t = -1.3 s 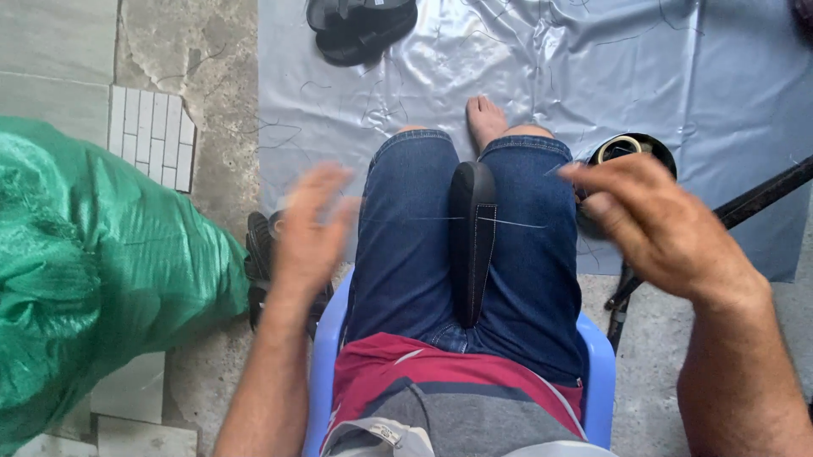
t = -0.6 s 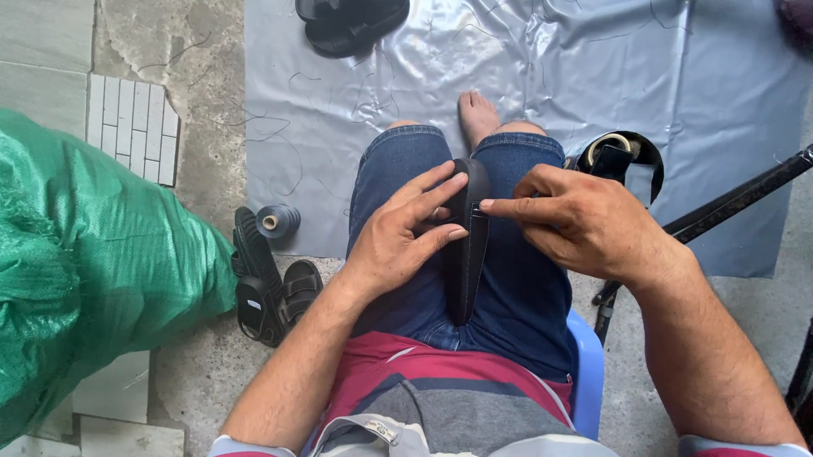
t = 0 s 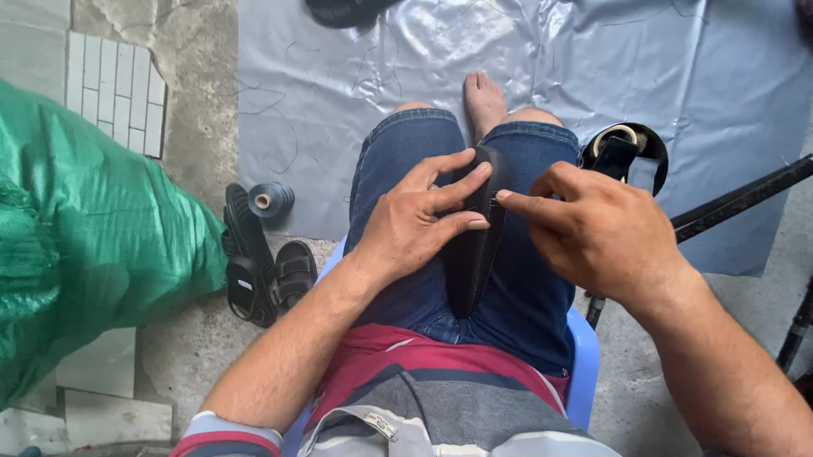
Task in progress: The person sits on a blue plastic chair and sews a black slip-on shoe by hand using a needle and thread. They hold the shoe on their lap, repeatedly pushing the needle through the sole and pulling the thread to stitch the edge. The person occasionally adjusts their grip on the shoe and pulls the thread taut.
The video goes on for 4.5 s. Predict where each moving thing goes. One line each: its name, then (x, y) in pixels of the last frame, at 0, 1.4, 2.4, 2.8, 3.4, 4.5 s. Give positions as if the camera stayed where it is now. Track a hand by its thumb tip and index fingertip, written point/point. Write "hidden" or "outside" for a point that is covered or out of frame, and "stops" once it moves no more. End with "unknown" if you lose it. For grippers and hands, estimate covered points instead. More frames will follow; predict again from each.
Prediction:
wooden-handled sewing awl: (499, 203) (491, 199) (508, 199) (514, 199) (572, 153) hidden
gray sewing thread: hidden hidden (521, 196) (502, 208) (465, 216) (487, 202)
left hand: (481, 221)/(488, 173) (442, 235)/(454, 230) (504, 234)/(506, 171) (484, 222)/(489, 214) (449, 255)/(469, 258) (416, 211)/(429, 176)
right hand: (537, 214)/(500, 195) (514, 213)/(493, 186) (584, 216)/(541, 171) (529, 197)/(525, 196) (531, 157)/(525, 168) (555, 168)/(544, 182)

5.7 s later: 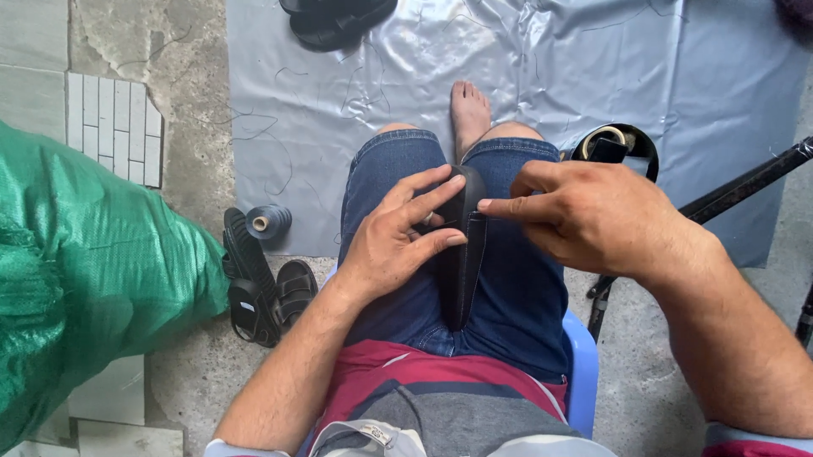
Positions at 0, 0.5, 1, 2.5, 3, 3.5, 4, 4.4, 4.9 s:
wooden-handled sewing awl: (481, 213) (486, 214) (482, 209) hidden (490, 208) (545, 212) (526, 127) (533, 133) (536, 131)
gray sewing thread: hidden hidden hidden (509, 209) (478, 213) (478, 214) (442, 229) (472, 152) (466, 198)
left hand: (459, 239)/(460, 183) (466, 238)/(467, 186) (470, 233)/(468, 179) (488, 230)/(493, 195) (467, 233)/(476, 221) (450, 235)/(462, 198) (427, 274)/(448, 284) (452, 262)/(450, 200) (431, 226)/(450, 204)
right hand: (520, 220)/(480, 209) (518, 219)/(486, 208) (492, 208)/(488, 204) (571, 224)/(526, 184) (499, 217)/(499, 215) (497, 223)/(493, 212) (490, 143)/(490, 151) (499, 145)/(499, 153) (498, 149)/(502, 159)

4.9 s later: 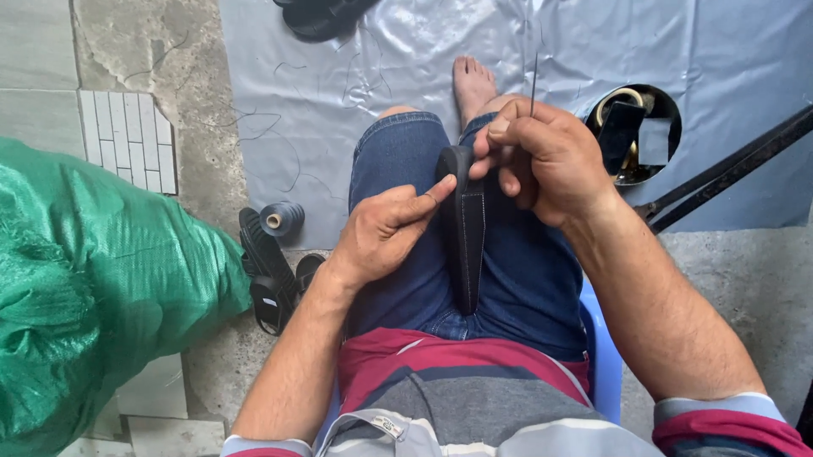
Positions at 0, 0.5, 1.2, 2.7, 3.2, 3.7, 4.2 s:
wooden-handled sewing awl: (532, 102) (508, 145) (476, 201) (475, 197) (474, 199) (472, 195) hidden
gray sewing thread: (467, 179) (501, 165) (498, 162) (498, 162) (447, 213) (450, 189) (495, 181)
left hand: (431, 211)/(449, 187) (305, 180)/(334, 171) (455, 226)/(458, 159) (465, 221)/(462, 159) (421, 259)/(425, 256) (435, 207)/(422, 180) (431, 217)/(471, 169)
right hand: (493, 125)/(498, 135) (578, 121)/(562, 80) (522, 215)/(478, 198) (491, 199)/(481, 196) (490, 211)/(475, 193) (491, 212)/(473, 190) (576, 214)/(526, 171)

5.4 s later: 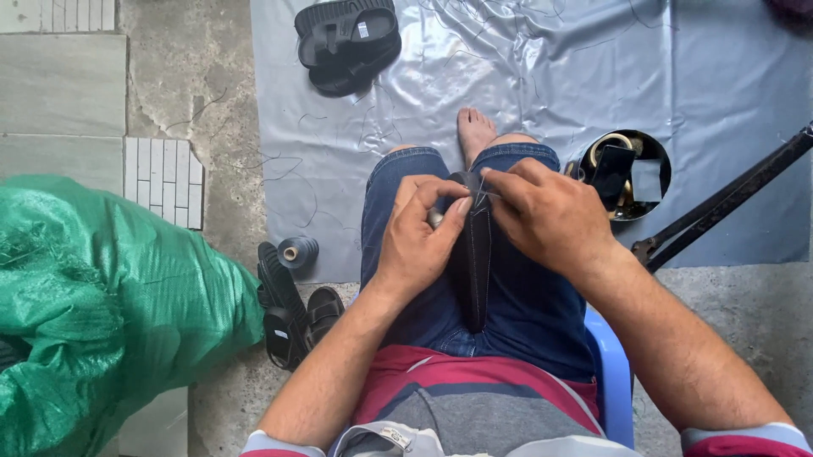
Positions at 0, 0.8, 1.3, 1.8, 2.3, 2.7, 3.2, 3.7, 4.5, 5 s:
black slip-on shoe: (471, 251) (456, 254) (456, 254) (456, 254) (415, 265) (435, 253) (441, 251) (442, 254) (444, 253) (456, 250)
wooden-handled sewing awl: hidden hidden (474, 193) (530, 203) (553, 207) (533, 195) stops
red thread snips: hidden hidden hidden hidden hidden (568, 195) (568, 195) (568, 195) (560, 206) (553, 183)
black smartphone: (611, 174) (611, 174) (611, 174) (611, 174) (611, 174) (611, 174) (618, 159) (617, 164) (610, 174) (610, 174)
gray sewing thread: (480, 198) (442, 240) (429, 215) hidden hidden hidden hidden hidden hidden hidden
left hand: (465, 202)/(466, 191) (430, 263)/(432, 213) (412, 226)/(415, 204) (372, 228)/(384, 211) (452, 266)/(444, 175) (499, 204)/(474, 154) (510, 196)/(484, 150) (501, 192)/(479, 147) (510, 199)/(482, 142) (501, 211)/(482, 142)
right hand: (498, 200)/(488, 180) (498, 248)/(497, 253) (453, 204)/(450, 212) (496, 176)/(485, 180) (545, 225)/(548, 213) (531, 202)/(533, 196) (599, 170)/(634, 157) (596, 174)/(647, 159) (551, 219)/(557, 216) (551, 196)/(559, 182)

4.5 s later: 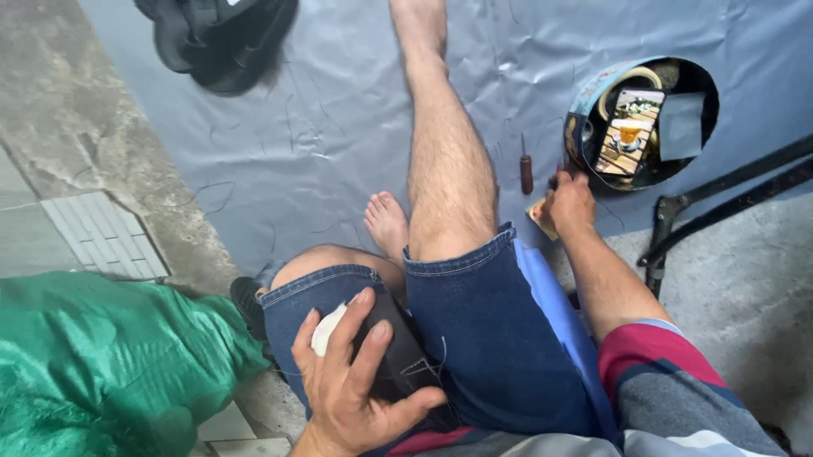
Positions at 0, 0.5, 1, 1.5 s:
black slip-on shoe: (399, 359) (417, 332) (410, 347) (409, 354)
red thread snips: (559, 178) (542, 176) (536, 373) outside
left hand: (445, 395)/(387, 324) (438, 397)/(390, 316) outside/(364, 446) outside
right hand: (549, 192)/(557, 182) (542, 185)/(552, 161) (550, 341)/(539, 303) outside

